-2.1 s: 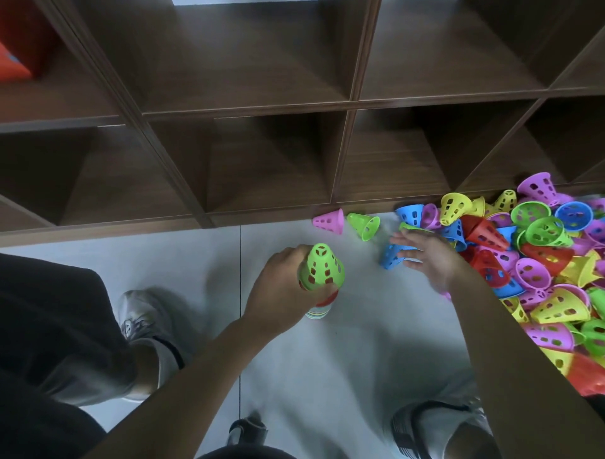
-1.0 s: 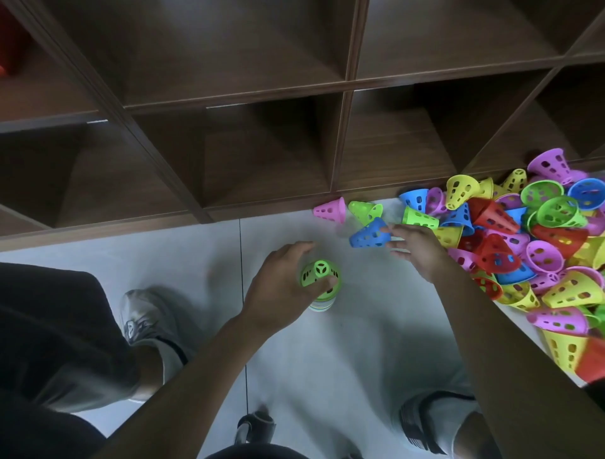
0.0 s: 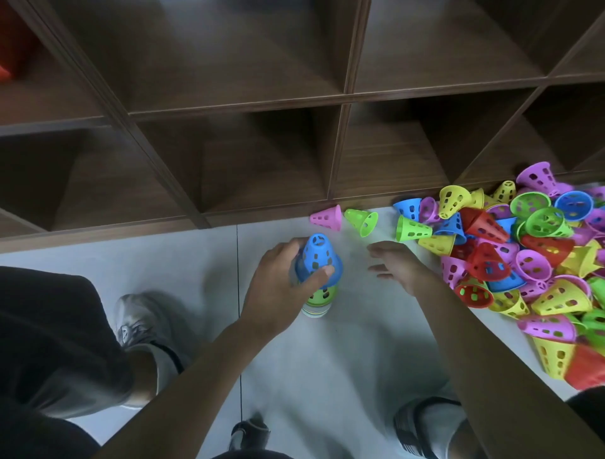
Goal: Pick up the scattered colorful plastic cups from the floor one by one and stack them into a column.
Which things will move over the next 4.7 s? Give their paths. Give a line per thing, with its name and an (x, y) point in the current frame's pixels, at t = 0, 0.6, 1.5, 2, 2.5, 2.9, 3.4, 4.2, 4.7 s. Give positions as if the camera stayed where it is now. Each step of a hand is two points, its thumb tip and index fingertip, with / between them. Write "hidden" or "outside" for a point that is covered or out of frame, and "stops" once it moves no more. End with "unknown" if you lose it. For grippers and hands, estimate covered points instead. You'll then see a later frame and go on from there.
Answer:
blue perforated cup: (318, 259) (318, 283) (319, 286) (319, 286) (319, 286) (319, 286) hidden hidden hidden
pink perforated cup: (453, 271) (451, 266) (349, 241) (314, 236) (316, 249) (318, 261) (321, 285) stops
green cup with red cup nested inside: (475, 294) (475, 294) (475, 294) (475, 294) (475, 294) (491, 301) (482, 294) (360, 252) (325, 237)
left hand: (328, 267)/(318, 250) (325, 295)/(318, 266) (334, 272)/(317, 239) (317, 255)/(308, 232) (307, 259)/(297, 251) (312, 258)/(297, 254) (327, 295)/(324, 267) (333, 264)/(316, 243) (335, 246)/(317, 225)
right hand: (369, 247)/(365, 249) (451, 279)/(456, 270) (374, 235)/(365, 235) (358, 230)/(339, 231) (391, 258)/(399, 249) (453, 300)/(470, 281) (443, 291)/(460, 289) (406, 226)/(377, 246) (372, 209)/(344, 231)

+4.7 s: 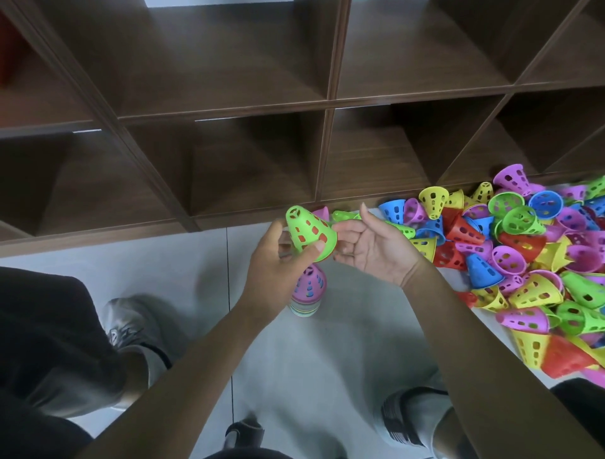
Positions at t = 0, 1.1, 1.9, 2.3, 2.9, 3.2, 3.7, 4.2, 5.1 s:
green cup with red cup nested inside: (310, 233) (303, 273) (300, 278) (300, 278) (300, 278) hidden hidden hidden hidden
pink perforated cup: (321, 214) (311, 216) (299, 218) (287, 228) (299, 252) (305, 277) stops
green perforated cup: (345, 217) (345, 217) (345, 217) (345, 217) (345, 217) (344, 219) (327, 217) (297, 217) (292, 240)
left hand: (321, 243)/(304, 224) (310, 289)/(300, 265) (276, 263)/(278, 259) (290, 242)/(274, 222) (303, 263)/(291, 250) (313, 292)/(301, 261) (312, 283)/(305, 263) (284, 231)/(262, 204) (286, 232)/(276, 217)
right hand: (357, 208)/(330, 229) (308, 217)/(312, 218) (332, 198)/(315, 215) (328, 191)/(304, 220) (347, 218)/(346, 220) (338, 216)/(339, 214) (349, 207)/(336, 214) (340, 190)/(311, 209) (372, 216)/(370, 213)

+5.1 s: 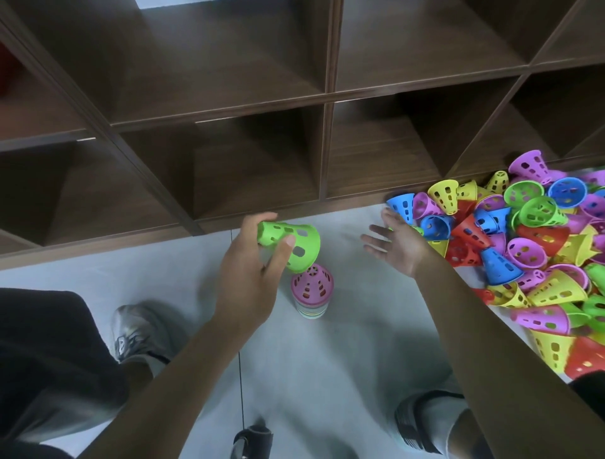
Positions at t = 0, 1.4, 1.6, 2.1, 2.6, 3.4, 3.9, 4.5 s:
green perforated cup: (292, 244) (314, 285) (314, 285) (314, 285) hidden hidden hidden hidden
green perforated cup: (417, 230) (352, 224) (332, 227) (311, 235) (314, 281) (321, 277) (344, 261) (398, 265)
yellow perforated cup: (439, 248) (439, 248) (439, 248) (439, 248) (427, 250) (419, 253) (396, 208) (414, 218)
left hand: (286, 236)/(276, 220) (318, 251)/(309, 231) (322, 241)/(296, 207) (307, 233)/(303, 233) (315, 286)/(306, 266) (332, 293)/(319, 262) (353, 275)/(341, 247) (407, 284)/(396, 251)
right hand: (379, 213)/(377, 210) (387, 203)/(373, 215) (365, 195)/(352, 214) (347, 209)/(334, 215) (415, 252)/(427, 241) (425, 252)/(426, 252) (416, 220)/(413, 214) (445, 226)/(455, 219)

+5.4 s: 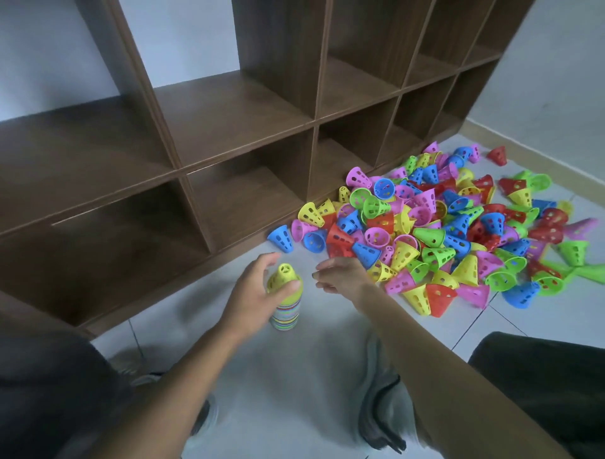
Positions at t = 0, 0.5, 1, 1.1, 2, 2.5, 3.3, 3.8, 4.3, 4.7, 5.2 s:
red perforated cup: (356, 281) (356, 281) (359, 283) (358, 283) (313, 244) (284, 246) (285, 282) hidden hidden hidden hidden
blue perforated cup: (281, 238) (281, 238) (286, 233) (285, 232) (285, 237) (278, 214) (287, 255) (290, 278) (322, 270) stops
pink perforated cup: (401, 283) (401, 283) (401, 283) (401, 283) (401, 283) (401, 283) (401, 283) (398, 282) (390, 279) (357, 242) (335, 223)
left hand: (298, 284)/(284, 257) (309, 251)/(304, 249) (284, 247)/(279, 240) (282, 246)/(278, 237) (281, 240)/(279, 236) (289, 207)/(271, 213) (291, 239)/(291, 254) (289, 271)/(298, 267) (322, 260)/(327, 262) (340, 246)/(333, 237) (339, 227)/(334, 211)
right hand: (316, 277)/(317, 273) (359, 278)/(360, 270) (359, 290)/(367, 271) (357, 288)/(365, 272) (326, 240)/(324, 231) (303, 237)/(296, 226) (348, 274)/(348, 267) (391, 288)/(389, 282) (399, 277)/(395, 274) (377, 234)/(366, 234) (369, 222)/(357, 225)

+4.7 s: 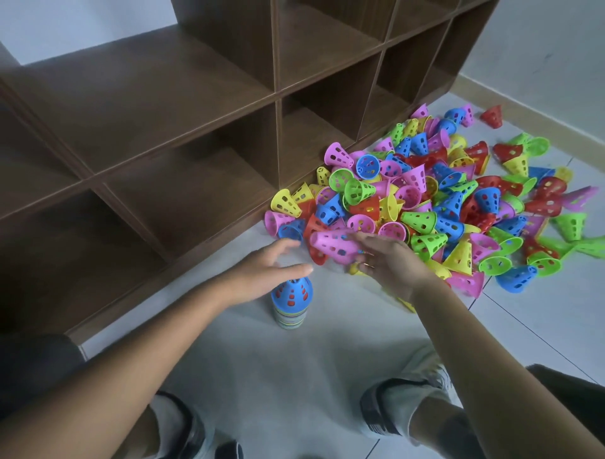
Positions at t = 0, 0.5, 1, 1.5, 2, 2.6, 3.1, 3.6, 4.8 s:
pink perforated cup: (336, 245) (306, 237) (301, 286) (301, 293) (300, 298) (300, 298) (300, 298) hidden hidden
yellow perforated cup: (389, 251) (389, 251) (389, 251) (389, 251) (387, 261) (326, 232) (308, 261) (298, 293) (298, 295)
yellow perforated cup: (407, 305) (407, 305) (407, 305) (407, 305) (407, 305) (407, 305) (407, 305) (411, 312) (326, 257)
left hand: (312, 265)/(306, 244) (308, 242)/(301, 219) (312, 292)/(305, 266) (314, 294)/(308, 271) (314, 276)/(311, 254) (324, 250)/(324, 204) (317, 271)/(305, 241) (298, 304)/(296, 275) (320, 254)/(311, 231)
right hand: (359, 237)/(346, 237) (348, 229)/(333, 233) (414, 287)/(413, 284) (430, 307)/(414, 293) (409, 281)/(405, 277) (337, 240)/(336, 245) (388, 278)/(389, 278) (412, 306)/(416, 295) (357, 249)/(349, 245)

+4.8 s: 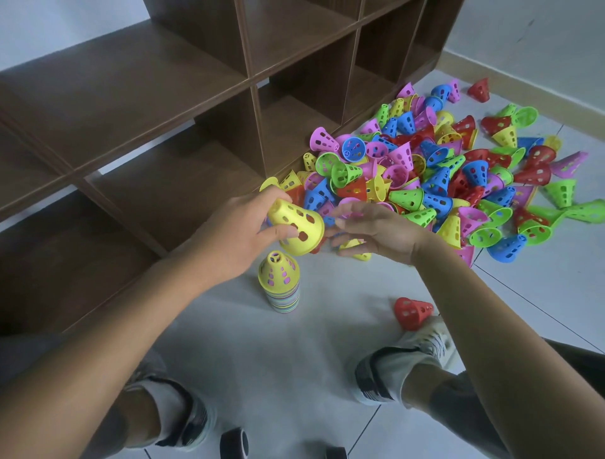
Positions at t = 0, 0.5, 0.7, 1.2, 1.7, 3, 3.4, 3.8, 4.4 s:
yellow perforated cup: (298, 228) (280, 267) (282, 270) (279, 273) (279, 273) hidden hidden hidden hidden
red perforated cup: (412, 312) (412, 314) (410, 312) (360, 247) (304, 210) (270, 262) (274, 268) stops
yellow perforated cup: (355, 250) (355, 250) (355, 250) (355, 250) (355, 250) (350, 245) (325, 220) (293, 208) (275, 246)
left hand: (297, 229)/(288, 209) (282, 272)/(276, 251) (285, 277)/(279, 257) (305, 253)/(294, 217) (303, 230)/(296, 199) (285, 269)/(278, 245) (286, 227)/(281, 209) (278, 214)/(274, 193) (264, 263)/(263, 231)
right hand: (337, 225)/(331, 222) (401, 291)/(412, 292) (415, 303)/(419, 300) (369, 244)/(371, 241) (324, 209)/(310, 205) (345, 258)/(364, 226) (316, 219)/(322, 212) (296, 208)/(291, 219) (333, 246)/(336, 235)

